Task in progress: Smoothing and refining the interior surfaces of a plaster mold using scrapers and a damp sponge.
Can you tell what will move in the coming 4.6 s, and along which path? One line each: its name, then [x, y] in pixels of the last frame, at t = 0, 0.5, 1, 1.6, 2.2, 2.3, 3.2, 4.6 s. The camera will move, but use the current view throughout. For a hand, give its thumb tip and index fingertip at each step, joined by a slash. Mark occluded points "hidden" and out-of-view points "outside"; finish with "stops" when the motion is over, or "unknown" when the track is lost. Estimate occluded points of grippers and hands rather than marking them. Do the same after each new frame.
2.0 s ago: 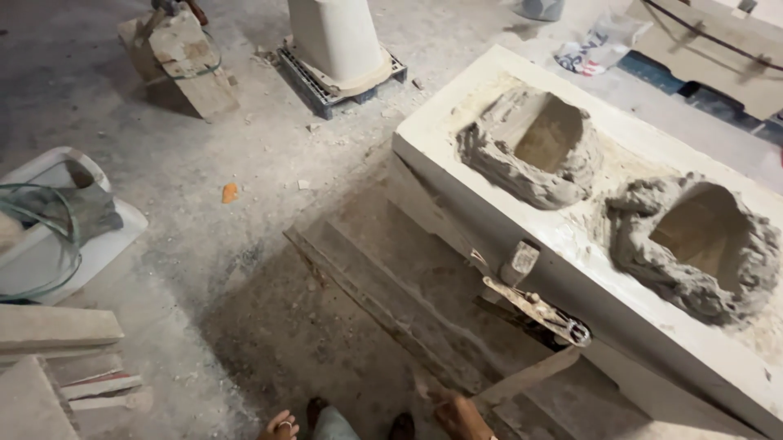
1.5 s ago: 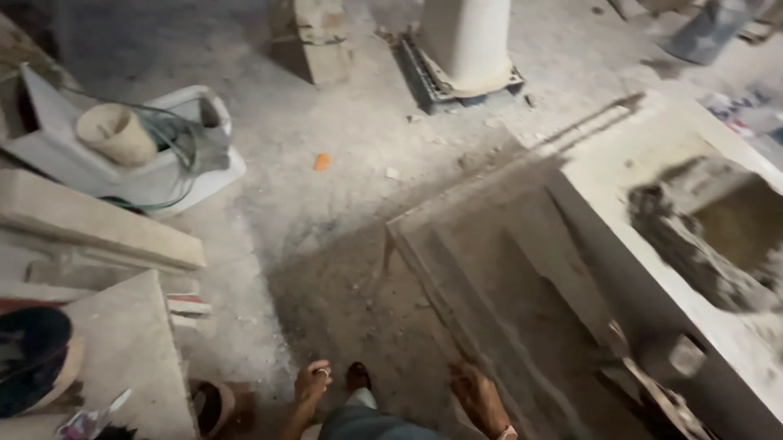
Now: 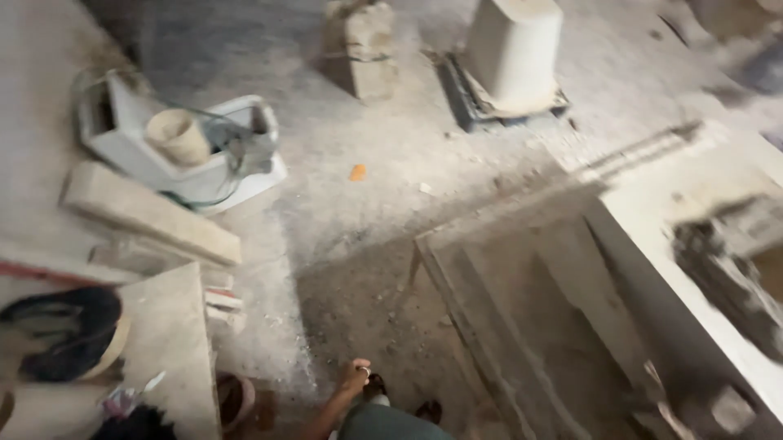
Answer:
left hand: [368, 368]/[371, 360] [391, 346]/[394, 341] [392, 347]/[395, 341] [438, 349]/[443, 348] outside outside outside outside

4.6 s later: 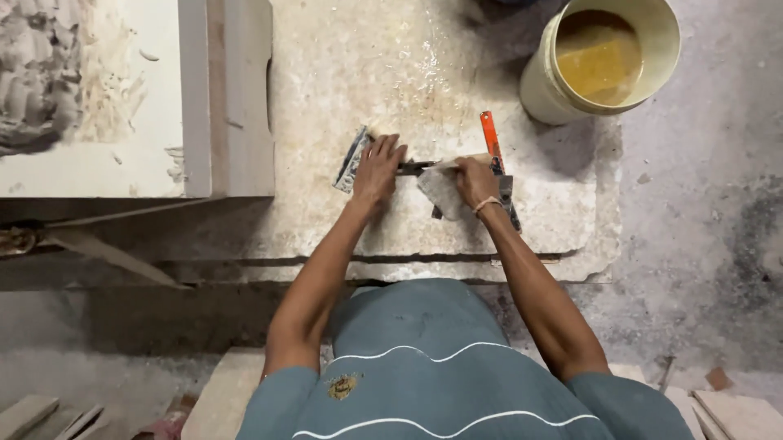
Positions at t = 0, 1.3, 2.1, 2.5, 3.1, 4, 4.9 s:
long narrow metal scraper blade: [351, 160] [366, 152] [365, 157] [367, 156] [342, 190] [338, 201] [333, 196]
wide rectangular metal scraper: [503, 191] [506, 192] [510, 207] [512, 203] [475, 157] [334, 179] [330, 171]
left hand: [388, 169]/[402, 147] [378, 169]/[356, 161] [360, 186]/[333, 176] [361, 185]/[345, 179] [320, 211]/[321, 206] [315, 224]/[315, 219] [310, 233]/[311, 229]
right hand: [451, 176]/[447, 171] [500, 198]/[526, 177] [498, 195]/[528, 178] [505, 189]/[521, 177] [477, 168]/[487, 157] [345, 193]/[344, 191] [345, 181]/[346, 181]

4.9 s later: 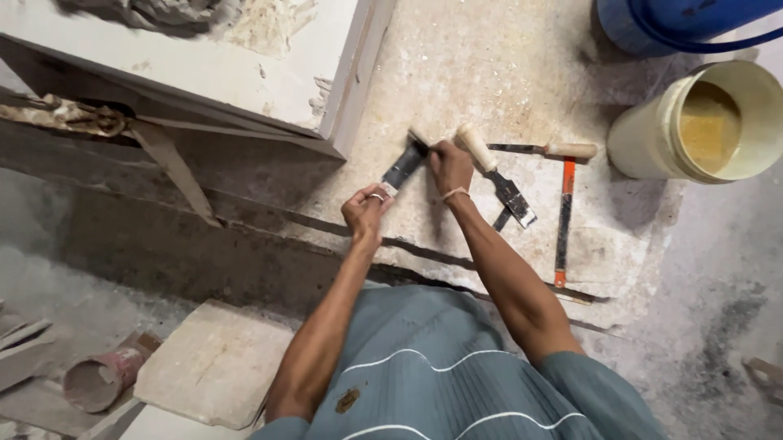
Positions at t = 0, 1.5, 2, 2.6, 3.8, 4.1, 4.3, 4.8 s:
long narrow metal scraper blade: [401, 170] [402, 174] [404, 191] [407, 187] [387, 193] [391, 187] [395, 185] [403, 182]
wide rectangular metal scraper: [420, 141] [436, 143] [408, 167] [407, 178] [405, 168] [437, 150] [450, 144] [393, 201]
left hand: [382, 191]/[381, 189] [394, 178]/[385, 167] [394, 203]/[382, 197] [393, 202]/[386, 197] [377, 199]/[370, 196] [380, 195]/[373, 189] [387, 204]/[390, 195] [381, 202]/[382, 193]
right hand: [435, 153]/[435, 154] [440, 161]/[441, 158] [416, 182]/[416, 179] [422, 188]/[425, 187] [412, 185]/[414, 183] [436, 167]/[439, 165] [452, 159]/[460, 157] [408, 202]/[409, 197]

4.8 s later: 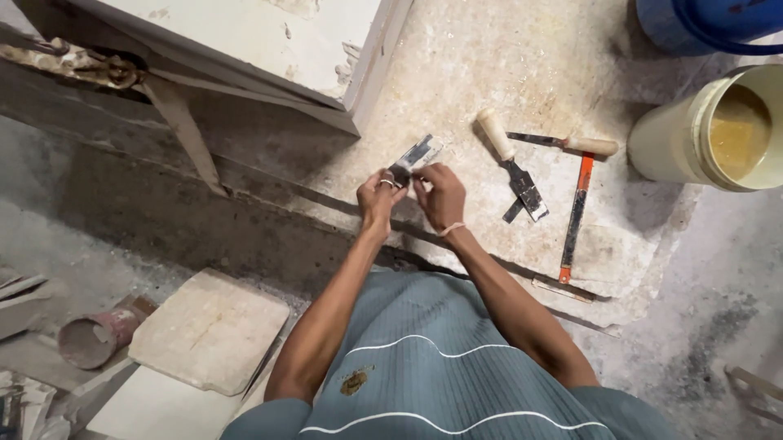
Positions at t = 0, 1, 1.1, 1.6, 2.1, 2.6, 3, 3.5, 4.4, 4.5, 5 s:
long narrow metal scraper blade: [412, 159] [413, 165] [410, 168] [415, 168] [419, 159] [410, 182] [415, 183] [416, 182] [396, 172] [388, 175] hidden
wide rectangular metal scraper: [404, 175] [438, 131] [417, 147] [462, 132] [444, 134] [426, 144] [446, 143] [437, 158] [461, 146] [458, 147] [428, 175]
left hand: [389, 178]/[390, 169] [392, 180]/[391, 175] [392, 180]/[391, 176] [399, 198]/[399, 191] [430, 196]/[427, 188] [407, 173]/[400, 172] [412, 192]/[404, 183] [403, 183]/[408, 186] [382, 189]/[388, 187] [375, 193]/[381, 189] [402, 151]/[411, 149]
right hand: [419, 177]/[420, 171] [450, 149]/[449, 144] [437, 156]/[434, 151] [468, 149]/[466, 151] [452, 144]/[443, 151] [440, 148]/[436, 158] [455, 162]/[459, 159] [440, 179]/[442, 174] [458, 164]/[462, 161] [462, 159]/[467, 157] [435, 176]/[437, 181]

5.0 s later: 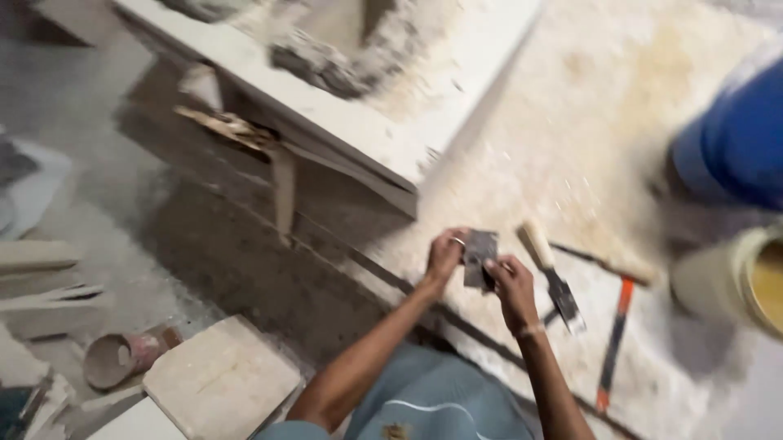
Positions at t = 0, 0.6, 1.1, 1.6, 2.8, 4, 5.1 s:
long narrow metal scraper blade: hidden hidden [437, 279] [437, 279] [448, 256] [422, 238] [438, 252]
wide rectangular metal scraper: [480, 258] [485, 243] [496, 232] [529, 240] [458, 176] [491, 79] [392, 111]
left hand: [459, 232]/[467, 233] [471, 225]/[479, 230] [474, 234]/[483, 238] [286, 261]/[296, 250] [435, 293]/[437, 273] [400, 264]/[402, 263] [415, 278]/[419, 272]
right hand: [488, 260]/[488, 264] [493, 228]/[492, 248] [508, 218]/[505, 241] [545, 224]/[538, 232] [462, 177]/[458, 178] [495, 70]/[492, 76] [401, 124]/[398, 115]

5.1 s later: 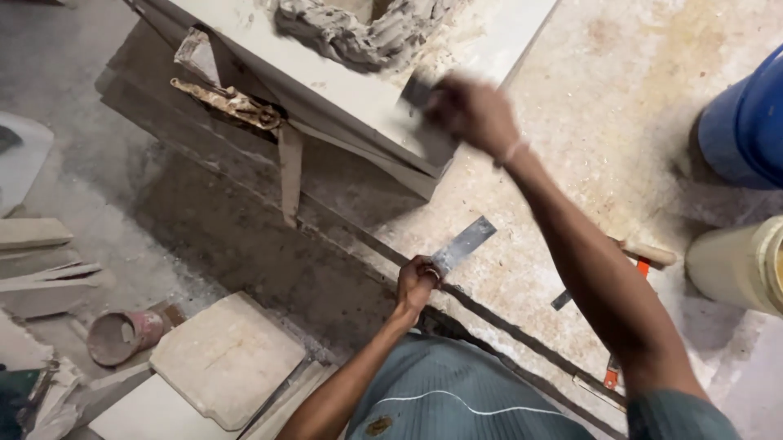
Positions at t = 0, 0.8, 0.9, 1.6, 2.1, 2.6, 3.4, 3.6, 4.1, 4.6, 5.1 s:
long narrow metal scraper blade: [461, 247] [463, 242] [462, 234] [459, 238] [462, 232] [465, 246] [462, 245] [461, 250] [512, 254] stops
wide rectangular metal scraper: [420, 95] [498, 172] [510, 186] [460, 234] [511, 230] [505, 230] [451, 258] [486, 265] [581, 272] hidden hidden
left hand: [434, 271]/[438, 266] [440, 258]/[444, 256] [439, 255]/[445, 252] [440, 240]/[442, 242] [436, 234]/[437, 236] [438, 253]/[441, 243] [429, 254]/[425, 241] [434, 255]/[431, 242] [604, 201]/[608, 176] outside outside
right hand: [430, 110]/[426, 99] [494, 167]/[491, 170] [506, 183]/[505, 188] [463, 234]/[462, 241] [509, 222]/[505, 228] [508, 223]/[504, 227] [461, 248]/[461, 251] [484, 257]/[485, 267] outside [743, 144]/[743, 130] outside

